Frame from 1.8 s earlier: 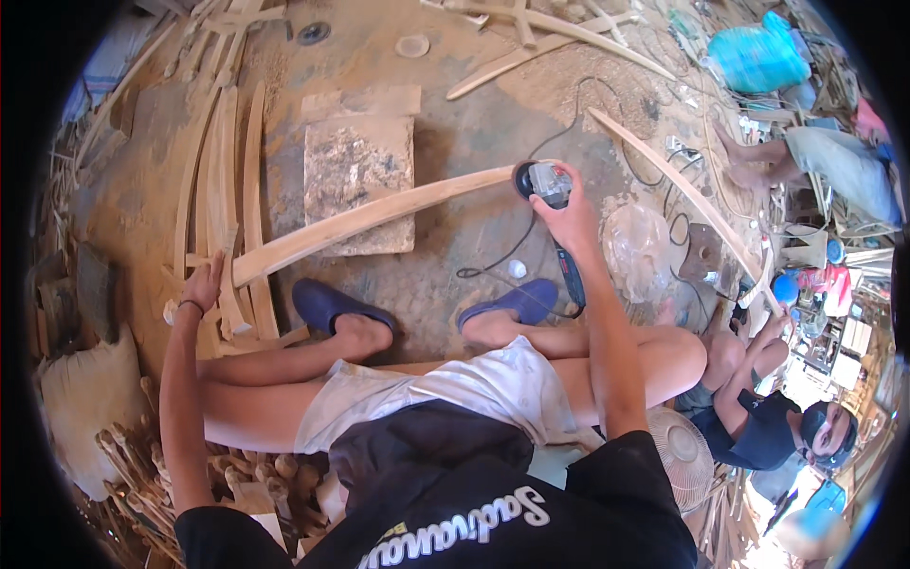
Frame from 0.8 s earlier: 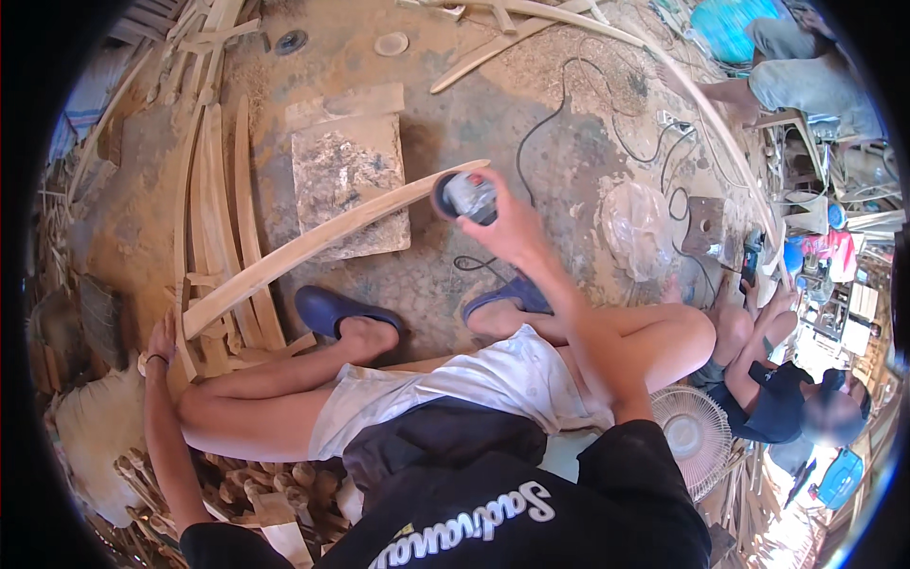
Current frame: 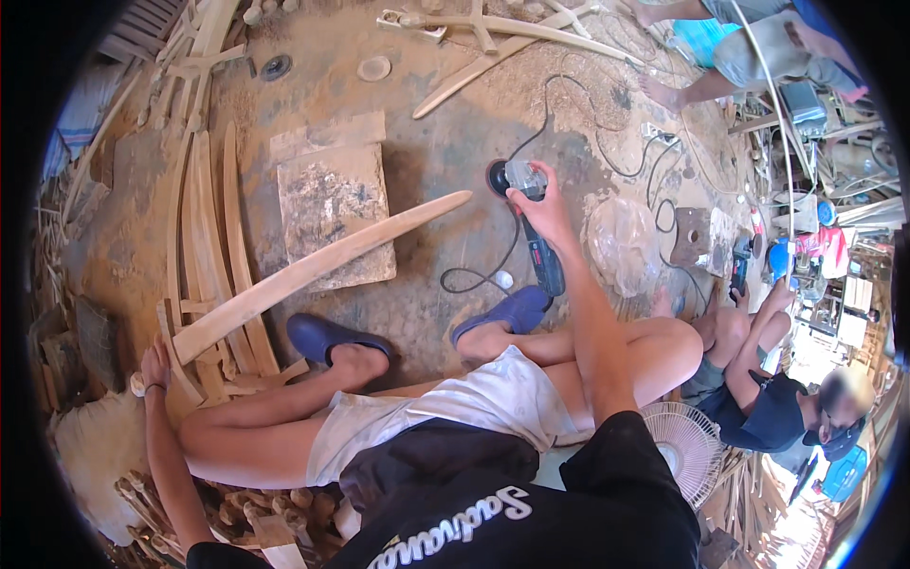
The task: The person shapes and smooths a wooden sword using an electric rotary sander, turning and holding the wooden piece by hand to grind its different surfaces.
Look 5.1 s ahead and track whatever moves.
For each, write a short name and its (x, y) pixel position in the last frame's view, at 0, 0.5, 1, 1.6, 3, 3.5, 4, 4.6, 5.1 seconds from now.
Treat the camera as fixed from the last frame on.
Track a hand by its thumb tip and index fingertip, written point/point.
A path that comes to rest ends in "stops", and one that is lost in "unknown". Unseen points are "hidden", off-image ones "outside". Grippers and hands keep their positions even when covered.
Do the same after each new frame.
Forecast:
wooden sword: (301, 272) (293, 271) (332, 243) (385, 231) (369, 242) (342, 266) (355, 251) (344, 258) (309, 277)
electric rotary sander: (530, 192) (531, 206) (523, 189) (323, 288) (447, 206) (395, 249) (315, 291) (530, 192) (358, 270)
left hand: (163, 340)/(157, 325) (159, 336)/(163, 353) (230, 324)/(225, 308) (293, 326)/(269, 313) (287, 327)/(265, 306) (267, 343)/(236, 329) (244, 359)/(222, 349) (244, 350)/(215, 346) (213, 377)/(195, 373)
right hand: (509, 188)/(532, 161) (515, 196)/(542, 173) (503, 191)/(540, 152) (316, 312)/(314, 251) (433, 225)/(451, 174) (383, 271)/(396, 213) (317, 317)/(316, 260) (514, 200)/(536, 166) (355, 292)/(359, 238)

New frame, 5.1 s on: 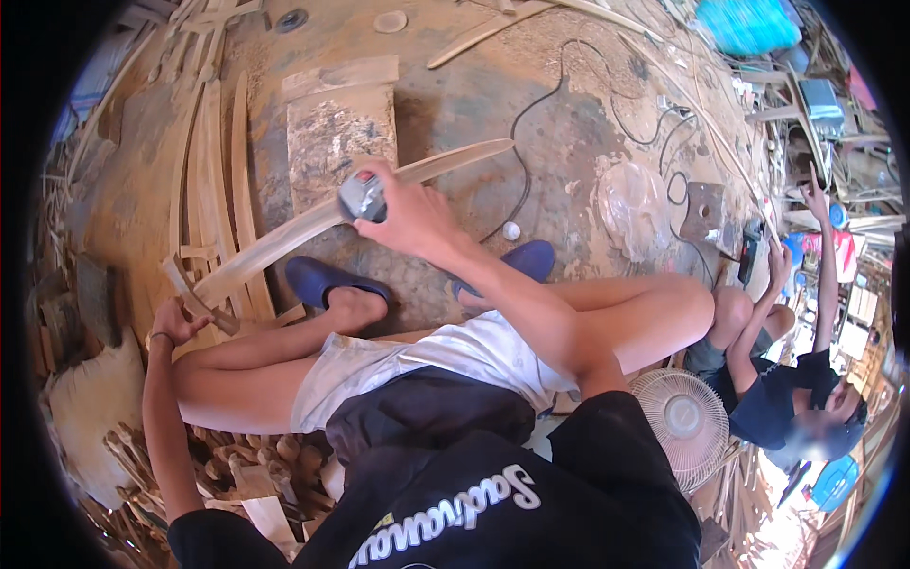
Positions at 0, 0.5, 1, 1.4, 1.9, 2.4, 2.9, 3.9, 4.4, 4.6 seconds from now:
wooden sword: (316, 220) (322, 220) (335, 210) (348, 202) (349, 203) (357, 204) (374, 193) (362, 203) (335, 223) (337, 218)
electric rotary sander: (364, 201) (511, 155) (556, 168) (552, 164) (362, 207) (283, 268) (321, 248) (486, 160) (394, 216) (472, 183)
left hand: (210, 319)/(193, 315) (208, 318)/(185, 319) (210, 314)/(189, 308) (216, 282)/(200, 293) (259, 225)/(254, 251) (257, 238)/(256, 259) (257, 238)/(256, 263) (236, 277)/(238, 247) (194, 303)/(202, 267) (194, 294)/(199, 264)
right hand: (359, 221)/(368, 169) (495, 168)/(518, 133) (539, 156)/(566, 140) (540, 150)/(566, 136) (349, 235)/(354, 169) (289, 291)/(271, 236) (326, 271)/(315, 217) (471, 176)/(491, 130) (395, 241)/(399, 188) (460, 204)/(475, 158)

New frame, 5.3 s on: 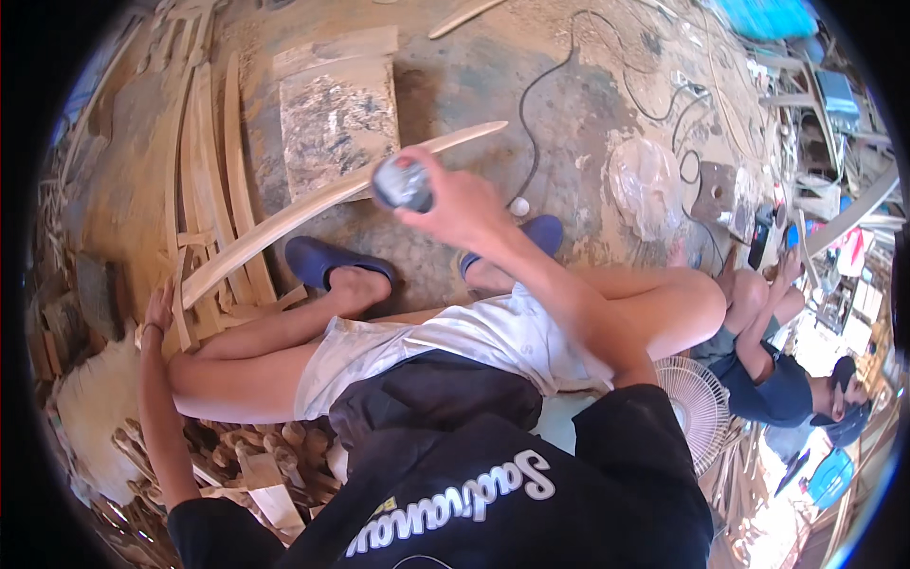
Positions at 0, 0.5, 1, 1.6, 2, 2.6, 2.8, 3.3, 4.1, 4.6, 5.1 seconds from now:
wooden sword: (306, 209) (307, 215) (302, 213) (304, 212) (362, 207) (162, 69) hidden (250, 51) (246, 15) outside hidden
electric rotary sander: (404, 185) (521, 146) (554, 127) (569, 130) (613, 131) (647, 141) (632, 132) (643, 128) (637, 131) (690, 126) (865, 335)
left hand: (169, 290)/(170, 266) (168, 298)/(171, 271) (162, 298)/(160, 273) (174, 291)/(170, 294) (288, 264)/(268, 224) (184, 207)/(163, 193) unknown
right hand: (402, 215)/(409, 158) (506, 162)/(523, 119) (533, 118)/(554, 92) (553, 114)/(580, 96) (603, 107)/(636, 100) (655, 114)/(683, 108) (648, 105)/(686, 102) (652, 104)/(679, 97) (646, 105)/(674, 94) (672, 103)/(726, 99) unknown

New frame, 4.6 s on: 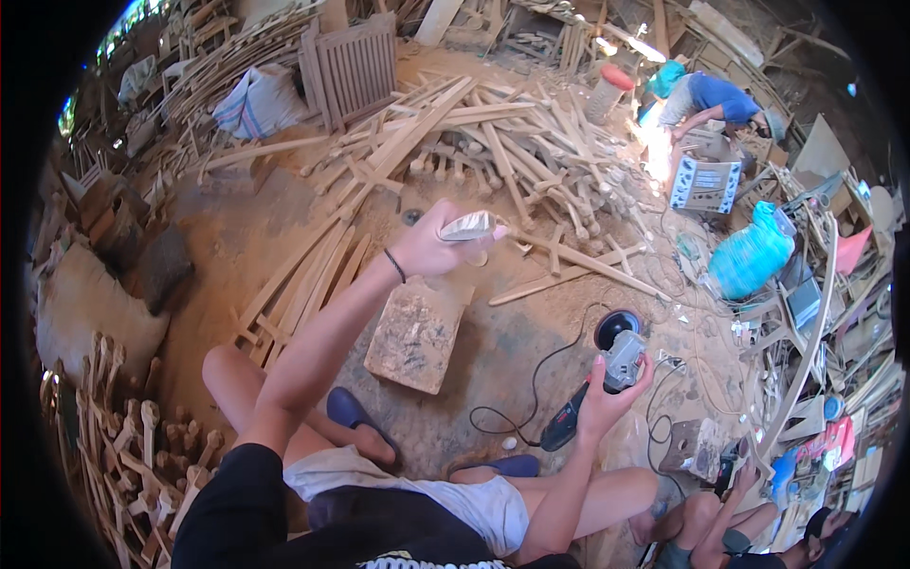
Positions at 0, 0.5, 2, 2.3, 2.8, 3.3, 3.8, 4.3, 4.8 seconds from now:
wooden sword: (466, 228) (502, 204) (441, 299) (452, 275) (447, 183) (495, 217) (502, 253) (495, 179) (434, 228)
electric rotary sander: (616, 367) (583, 346) (611, 371) (617, 371) (629, 374) (642, 391) (653, 383) (633, 383) (634, 385)
left hand: (500, 240)/(474, 244) (518, 209)/(497, 226) (482, 287)/(445, 287) (480, 296)/(451, 268) (442, 125)/(442, 192) (537, 204)/(482, 241) (553, 267)/(498, 264) (465, 20)/(497, 45) (258, 72)/(285, 94)
right hand: (603, 355)/(642, 348) (513, 354)/(631, 344) (569, 373)/(654, 361) (581, 369)/(661, 358) (604, 371)/(672, 364) (614, 383)/(687, 380) (632, 378)/(709, 366) (626, 374)/(669, 370) (624, 376)/(662, 373)

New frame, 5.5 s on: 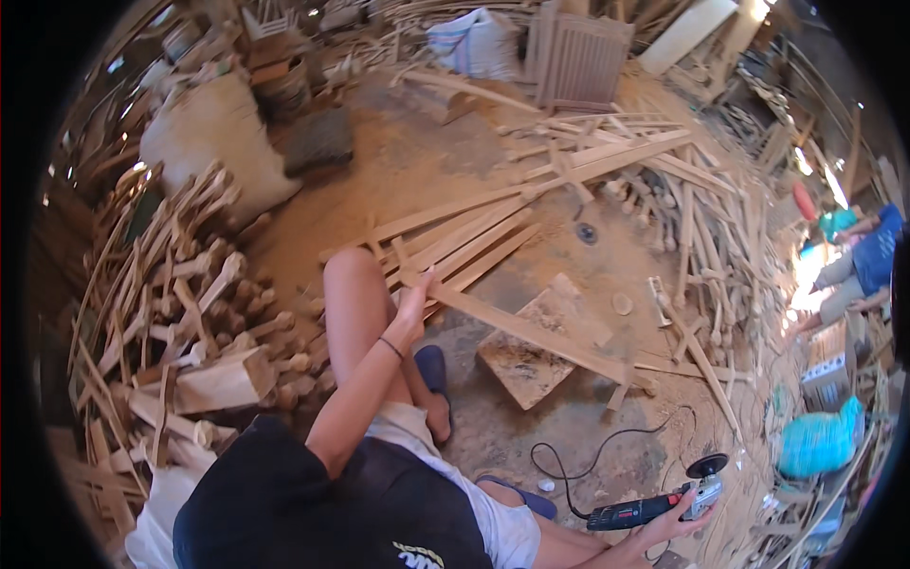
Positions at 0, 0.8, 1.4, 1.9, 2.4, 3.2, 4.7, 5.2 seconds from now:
wooden sword: (533, 333) (548, 331) (558, 335) (598, 340) (652, 361) (734, 313) hidden (642, 358)
left hand: (429, 266)/(435, 274) (443, 278)/(437, 258) (406, 249)/(420, 248) (441, 225)/(463, 231) (534, 215)/(553, 242) (659, 158)/(681, 190) (615, 224)/(629, 210) (655, 372)/(667, 363)
right hand: (698, 488)/(717, 496) (693, 492)/(713, 498) (676, 491)/(700, 500) (674, 492)/(699, 503) (678, 498)/(699, 511) (687, 505)/(701, 521) (683, 490)/(678, 492) (692, 496)/(677, 497)

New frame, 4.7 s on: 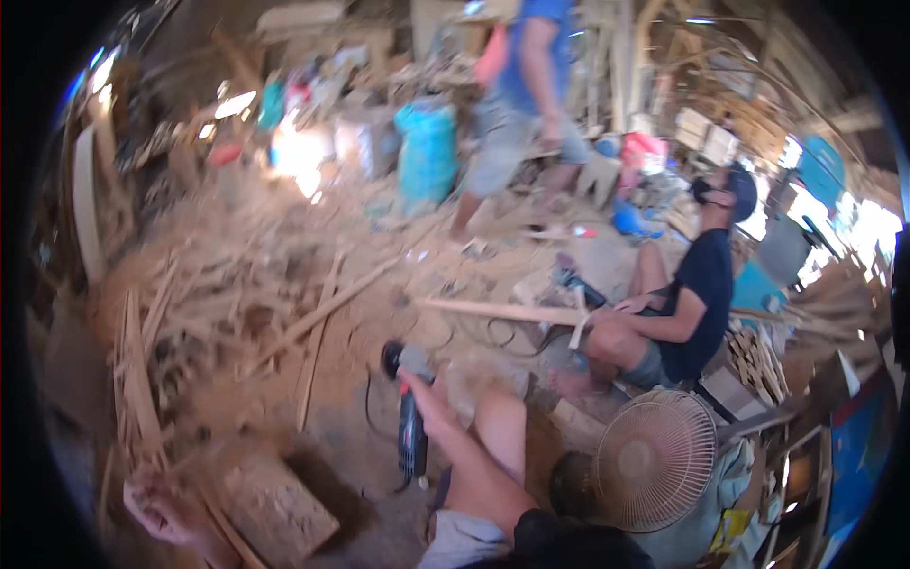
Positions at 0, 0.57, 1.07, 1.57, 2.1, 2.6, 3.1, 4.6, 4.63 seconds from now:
wooden sword: hidden (196, 504) (206, 496) (210, 485) (274, 483) (280, 485) (226, 481) (288, 461) (248, 478)
electric rotary sander: (412, 391) (424, 392) (425, 386) (424, 390) (422, 389) (423, 395) (443, 372) (469, 381) (445, 388)
left hand: (148, 474)/(140, 457) (203, 495)/(196, 485) (214, 490)/(208, 482) (229, 486)/(224, 477) outside (312, 509)/(307, 513) (255, 470)/(251, 470) outside outside
right hand: (407, 367)/(419, 363) (412, 358)/(416, 371) (412, 357)/(417, 368) (411, 357)/(417, 368) (412, 362)/(419, 373) (411, 366)/(419, 371) (429, 356)/(450, 348) (432, 355)/(435, 363) (432, 354)/(436, 364)

